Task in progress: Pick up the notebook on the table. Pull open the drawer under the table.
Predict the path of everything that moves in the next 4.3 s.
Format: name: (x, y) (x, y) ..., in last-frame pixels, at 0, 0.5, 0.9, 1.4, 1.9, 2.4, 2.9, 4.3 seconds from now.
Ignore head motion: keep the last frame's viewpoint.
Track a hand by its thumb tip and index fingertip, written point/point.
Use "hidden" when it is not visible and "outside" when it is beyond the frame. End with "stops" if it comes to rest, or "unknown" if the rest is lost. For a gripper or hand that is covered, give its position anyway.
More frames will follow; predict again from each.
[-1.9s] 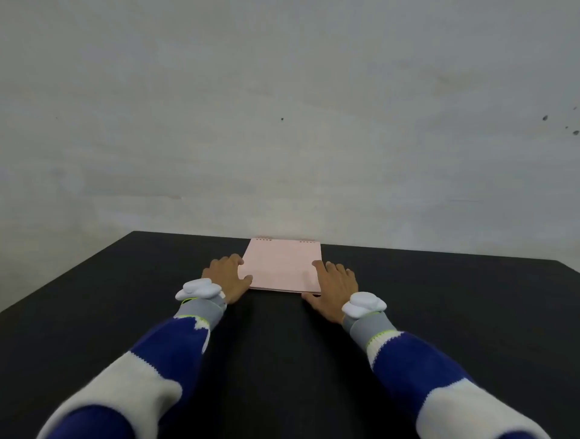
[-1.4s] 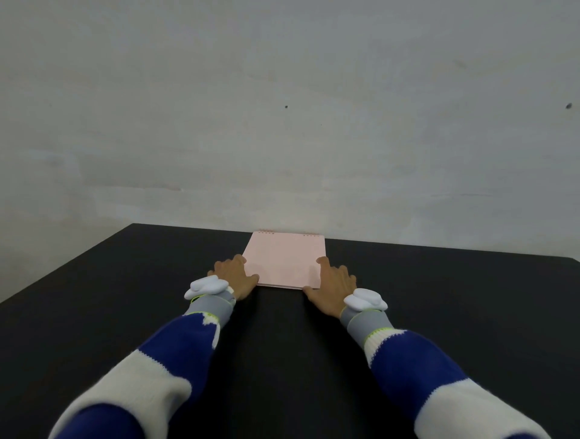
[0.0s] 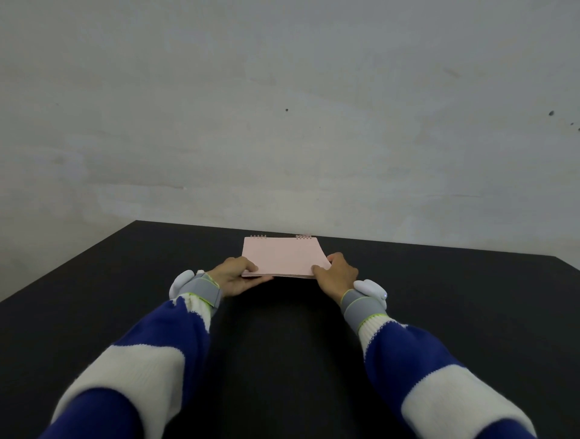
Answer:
pink spiral notebook: (284, 256) (284, 259) (287, 269) (298, 280) (327, 293) (363, 306) (436, 332) outside
left hand: (254, 273)/(256, 265) (252, 274)/(258, 270) (257, 283)/(264, 277) (263, 280)/(271, 288) (290, 289)/(293, 297) (331, 307)/(315, 293) (401, 329)/(381, 313) outside/(565, 394)
right hand: (317, 265)/(329, 260) (326, 267)/(329, 269) (335, 274)/(340, 270) (352, 278)/(355, 276) (386, 294)/(383, 287) (438, 317)/(433, 307) (527, 355)/(520, 338) outside

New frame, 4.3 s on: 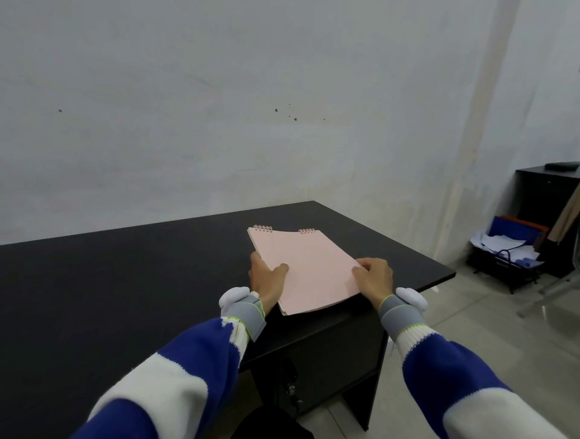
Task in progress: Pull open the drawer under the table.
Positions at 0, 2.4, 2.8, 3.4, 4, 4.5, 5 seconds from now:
pink spiral notebook: (306, 267) (310, 277) stops
black desk drawer: (333, 360) hidden (333, 359) (358, 348) (380, 347) (386, 354) (389, 357)

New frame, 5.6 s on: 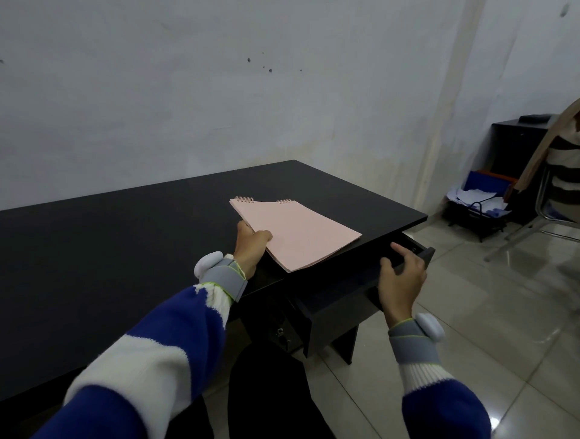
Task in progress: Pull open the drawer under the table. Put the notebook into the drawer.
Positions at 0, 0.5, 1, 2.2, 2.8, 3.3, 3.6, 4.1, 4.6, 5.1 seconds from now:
pink spiral notebook: (294, 231) (296, 231) (312, 224) (372, 249) (382, 263) (378, 256) (366, 259) (352, 271) (345, 277) (345, 277)
black desk drawer: (362, 287) (362, 287) (362, 287) (362, 287) (362, 287) (362, 287) (362, 287) (362, 287) (362, 287) (354, 295)
left hand: (267, 235)/(257, 226) (278, 242)/(263, 223) (293, 243)/(278, 212) (324, 282)/(344, 260) (363, 287)/(366, 270) (348, 283)/(370, 263) (338, 286)/(364, 268) (334, 292)/(349, 271) (323, 293)/(331, 278) (312, 296)/(278, 291)
right hand: (385, 260)/(391, 244) (342, 230)/(345, 219) (340, 214)/(348, 211) (397, 218)/(408, 217) (414, 237)/(420, 228) (396, 252)/(417, 244) (382, 252)/(406, 242) (384, 270)/(390, 245) (378, 283)/(375, 249) (364, 299)/(397, 261)

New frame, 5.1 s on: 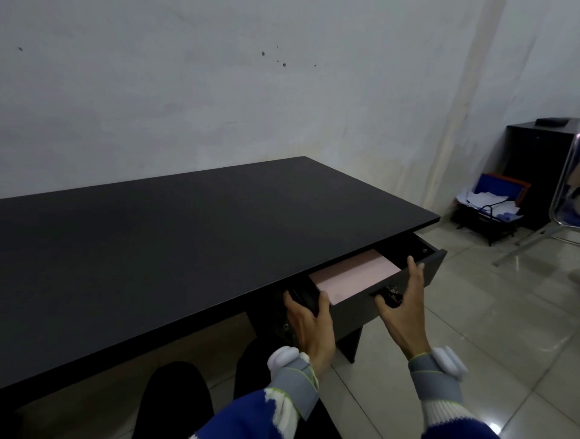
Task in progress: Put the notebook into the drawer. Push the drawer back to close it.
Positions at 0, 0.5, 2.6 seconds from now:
black desk drawer: (369, 292) (367, 290) (317, 291)
left hand: (322, 292)/(287, 285) (297, 302)/(285, 288) (289, 275)/(294, 268)
right hand: (373, 297)/(408, 260) (373, 296)/(411, 272) (336, 260)/(338, 260)

